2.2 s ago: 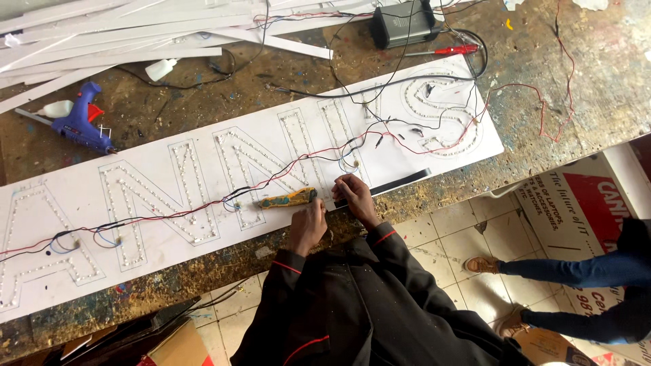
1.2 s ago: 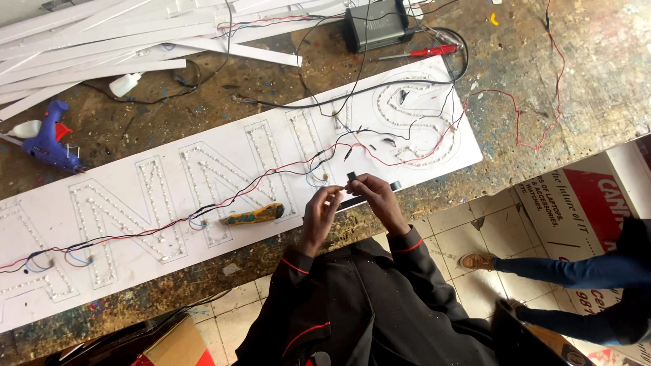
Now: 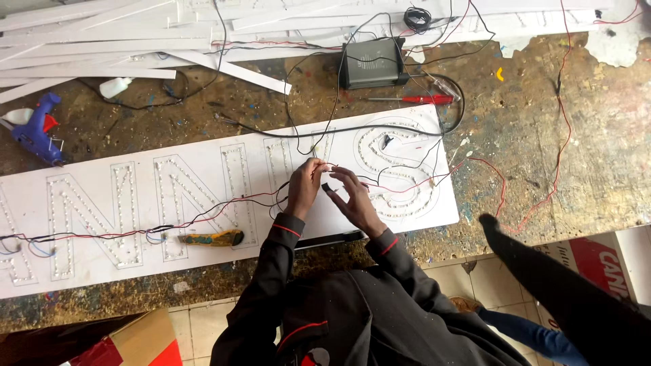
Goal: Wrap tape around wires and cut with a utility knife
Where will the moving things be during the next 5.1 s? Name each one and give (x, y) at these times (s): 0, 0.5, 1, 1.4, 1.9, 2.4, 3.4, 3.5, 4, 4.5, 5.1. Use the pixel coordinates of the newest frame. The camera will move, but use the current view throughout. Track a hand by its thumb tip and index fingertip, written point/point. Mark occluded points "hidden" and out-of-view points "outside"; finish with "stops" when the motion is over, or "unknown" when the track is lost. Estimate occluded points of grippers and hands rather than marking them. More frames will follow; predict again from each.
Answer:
short piece of black tape: (327, 188) (337, 170) (326, 165) (322, 165) (325, 168) (323, 170) (322, 171) (320, 174) (322, 163) stops
right hand: (326, 192)/(329, 170) (332, 176)/(333, 175) (326, 169)/(324, 169) (322, 168)/(322, 164) (323, 170)/(322, 167) (322, 174)/(321, 174) (334, 175)/(326, 157) (325, 179)/(323, 159) (318, 156)/(322, 157) (320, 159)/(324, 152) (332, 166)/(326, 160)

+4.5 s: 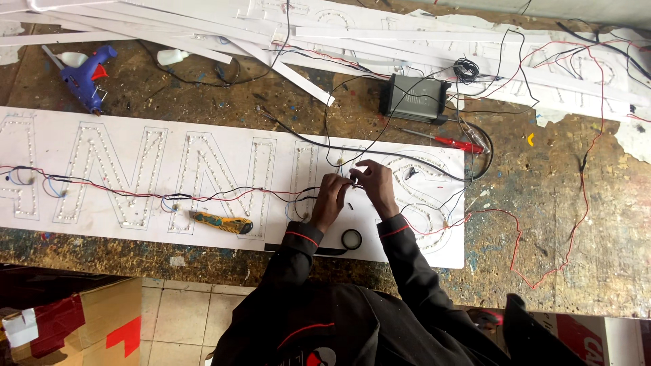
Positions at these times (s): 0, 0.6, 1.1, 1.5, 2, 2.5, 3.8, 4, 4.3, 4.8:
right hand: (348, 173)/(353, 168) (358, 183)/(355, 175) (347, 195)/(350, 179) (358, 177)/(356, 180) (354, 176)/(354, 175) (354, 174)/(356, 174) (367, 200)/(360, 175) (360, 196)/(356, 184) (358, 184)/(358, 184) (357, 173)/(358, 175)

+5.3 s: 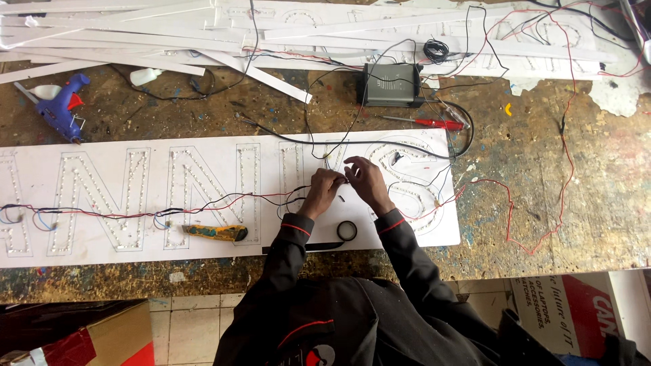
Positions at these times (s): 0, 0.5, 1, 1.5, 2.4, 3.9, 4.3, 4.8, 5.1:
red and black wires: (345, 179) (343, 179) (344, 181) (343, 179) (345, 180) (349, 179) (344, 179) (343, 177) (332, 177)
left hand: (344, 177)/(347, 180) (343, 174)/(345, 183) (342, 179)/(344, 184) (343, 180)/(345, 182) (345, 178)/(346, 180) (349, 176)/(349, 177) (352, 175)/(347, 182) (341, 190)/(345, 185) (324, 222)/(329, 221)
right hand: (347, 168)/(347, 160) (342, 190)/(344, 182) (353, 166)/(355, 168) (345, 174)/(352, 183) (352, 178)/(347, 190) (358, 174)/(356, 171) (352, 181)/(355, 178) (345, 195)/(347, 186) (343, 229)/(340, 226)

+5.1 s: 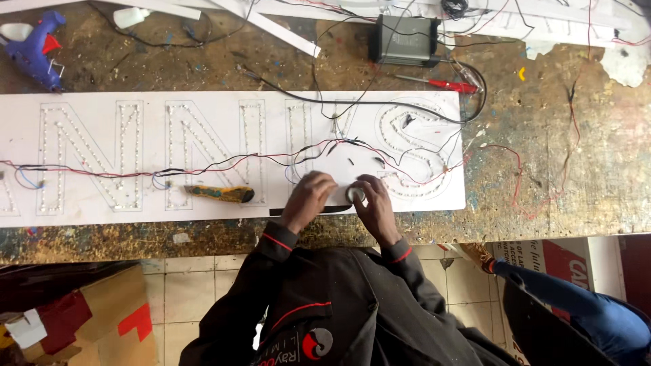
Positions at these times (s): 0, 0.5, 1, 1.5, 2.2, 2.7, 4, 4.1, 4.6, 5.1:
yellow utility knife: (221, 193) (221, 193) (221, 193) (221, 193) (221, 193) (250, 185) (324, 222) (321, 220) stops
roll of black electrical tape: (355, 194) (362, 196) (369, 208) (350, 210) (364, 211) stops
left hand: (331, 187)/(335, 186) (337, 206)/(342, 206) (348, 209)/(345, 207) (345, 209)/(348, 205) (235, 212)/(229, 195) (268, 209)/(282, 185) (302, 222)/(303, 221) (298, 221)/(302, 219) (304, 220)/(307, 211) (302, 219)/(303, 212)
right hand: (351, 194)/(349, 190) (366, 198)/(368, 191) (368, 209)/(364, 202) (340, 214)/(337, 199) (238, 208)/(239, 193) (244, 201)/(249, 180) (313, 233)/(322, 234) (310, 230)/(321, 227) stops

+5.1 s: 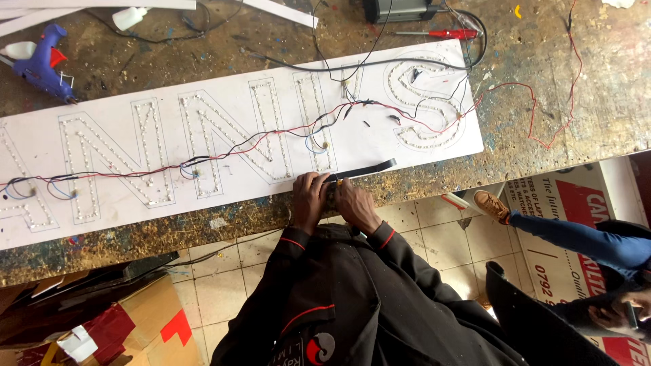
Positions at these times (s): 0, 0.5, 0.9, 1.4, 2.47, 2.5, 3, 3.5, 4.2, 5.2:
yellow utility knife: (340, 187) (350, 190) (374, 181) (370, 180) (354, 161) (356, 157) (346, 147) (346, 147) (347, 142) (320, 161)
short piece of black tape: hidden hidden (312, 183) (312, 183) (312, 183) (312, 183) (307, 184) (306, 185) (305, 173) (418, 142)
red and black wires: (355, 103) (355, 103) (355, 103) (355, 103) (355, 103) (355, 103) (355, 103) (355, 103) (355, 103) (371, 116)
left hand: (328, 181)/(328, 175) (330, 182)/(329, 177) (354, 189)/(359, 180) (362, 193)/(366, 177) (290, 182)/(296, 174) (286, 183)/(292, 175) (291, 186)/(293, 185) (298, 185)/(294, 185) (295, 177)/(295, 181) (424, 126)/(420, 123)
right hand: (337, 192)/(343, 192) (340, 201)/(350, 205) (367, 187)/(377, 187) (368, 187)/(377, 180) (348, 177)/(358, 163) (346, 174)/(356, 159) (339, 157)/(359, 132) (338, 161)/(355, 137) (337, 155)/(352, 134) (423, 126)/(419, 132)

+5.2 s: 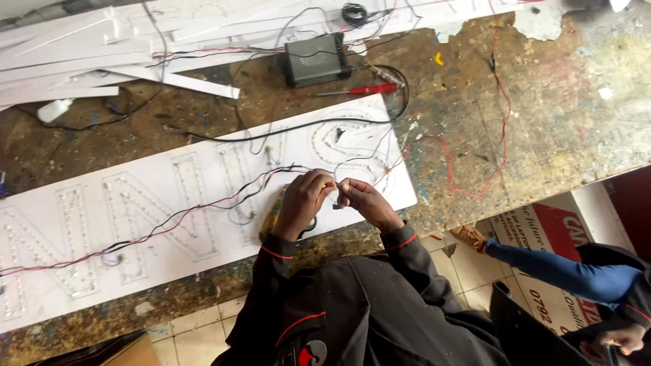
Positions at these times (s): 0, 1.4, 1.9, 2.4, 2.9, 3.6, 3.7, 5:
short piece of black tape: (338, 201) (386, 128) (392, 117) (383, 143) (383, 147) (378, 145) stops
red and black wires: (305, 171) (375, 149) stops
left hand: (335, 189)/(331, 186) (387, 142)/(389, 146) (376, 149)/(381, 152) (377, 148)/(381, 151) (378, 146)/(378, 147) (378, 148)/(378, 149) (379, 148)/(378, 148) (378, 145)/(379, 141)
right hand: (338, 187)/(337, 192) (387, 132)/(388, 127) (390, 123)/(397, 108) (385, 146)/(386, 148) (387, 152)/(386, 151) (381, 148)/(379, 147) stops

